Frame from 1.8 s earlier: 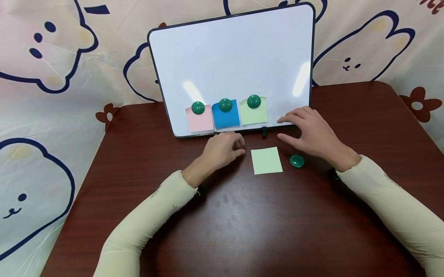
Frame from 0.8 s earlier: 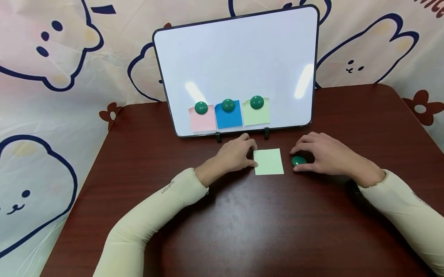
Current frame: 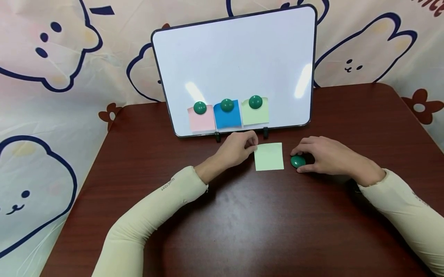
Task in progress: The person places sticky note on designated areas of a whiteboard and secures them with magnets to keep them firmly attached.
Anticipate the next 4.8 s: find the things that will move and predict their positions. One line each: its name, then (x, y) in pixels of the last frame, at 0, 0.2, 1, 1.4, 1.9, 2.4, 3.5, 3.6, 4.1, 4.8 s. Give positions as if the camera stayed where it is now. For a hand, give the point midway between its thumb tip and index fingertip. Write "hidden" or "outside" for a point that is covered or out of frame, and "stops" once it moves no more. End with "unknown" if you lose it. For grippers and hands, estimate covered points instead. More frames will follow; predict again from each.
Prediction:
light green sticky note: (268, 156) (269, 149) (259, 143) (261, 138) (266, 134) (271, 128) (279, 121) (280, 119) (282, 114) (285, 109)
left hand: (252, 147) (252, 141) (248, 131) (247, 128) (251, 126) (258, 121) (269, 113) (268, 111) (271, 106) (272, 102)

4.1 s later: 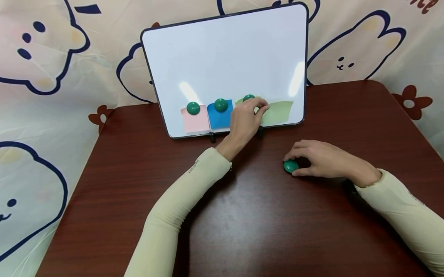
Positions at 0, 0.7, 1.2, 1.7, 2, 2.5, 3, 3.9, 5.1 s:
round green magnet: (291, 166) (291, 166) (291, 166) (290, 166) (290, 166) (291, 165) (290, 162) (289, 156) (284, 140)

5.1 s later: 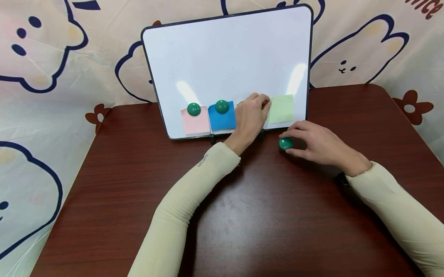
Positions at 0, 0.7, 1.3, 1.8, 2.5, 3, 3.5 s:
round green magnet: (286, 143) (289, 126) (291, 115) (288, 108) (285, 104) (282, 101) (280, 100)
right hand: (280, 146) (284, 129) (286, 116) (283, 110) (279, 106) (277, 102) (274, 101)

